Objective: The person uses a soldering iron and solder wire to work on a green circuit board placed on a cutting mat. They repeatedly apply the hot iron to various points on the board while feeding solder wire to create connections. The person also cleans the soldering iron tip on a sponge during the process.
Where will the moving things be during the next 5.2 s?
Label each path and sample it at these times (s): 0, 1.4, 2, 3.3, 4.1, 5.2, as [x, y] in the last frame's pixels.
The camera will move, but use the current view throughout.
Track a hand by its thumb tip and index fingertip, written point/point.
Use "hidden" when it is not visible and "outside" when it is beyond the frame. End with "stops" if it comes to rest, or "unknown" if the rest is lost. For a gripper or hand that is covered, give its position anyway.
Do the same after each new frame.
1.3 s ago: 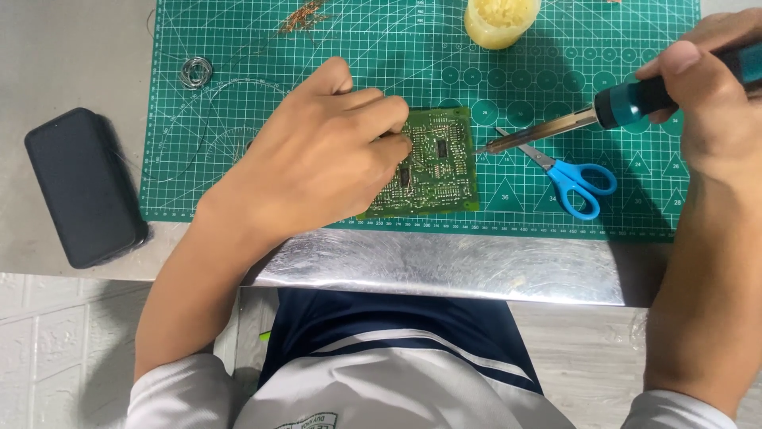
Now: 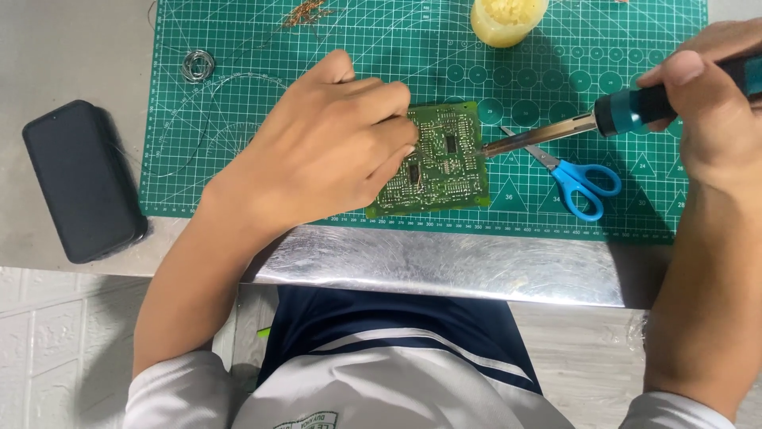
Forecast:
teal and black soldering iron: [619, 113] [617, 112] [609, 119] [620, 132] [614, 137] [585, 154]
left hand: [399, 124]/[373, 159] [396, 136]/[392, 125] [391, 128]/[387, 125] [404, 161]/[381, 226] [392, 177]/[385, 219] [395, 172]/[372, 207]
right hand: [670, 67]/[648, 82] [668, 70]/[648, 78] [646, 74]/[641, 85] [664, 92]/[654, 95] [654, 101]/[650, 98] [587, 154]/[594, 134]

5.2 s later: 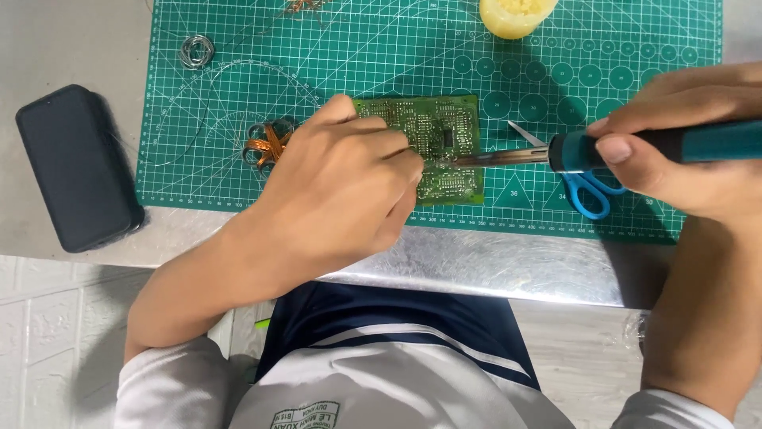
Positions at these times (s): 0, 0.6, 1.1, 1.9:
left hand: [397, 165]/[372, 201] [402, 136]/[387, 147] [395, 125]/[394, 139] [382, 129]/[387, 151]
right hand: [596, 150]/[603, 129] [615, 149]/[616, 127] [612, 142]/[614, 128] [603, 150]/[607, 130]

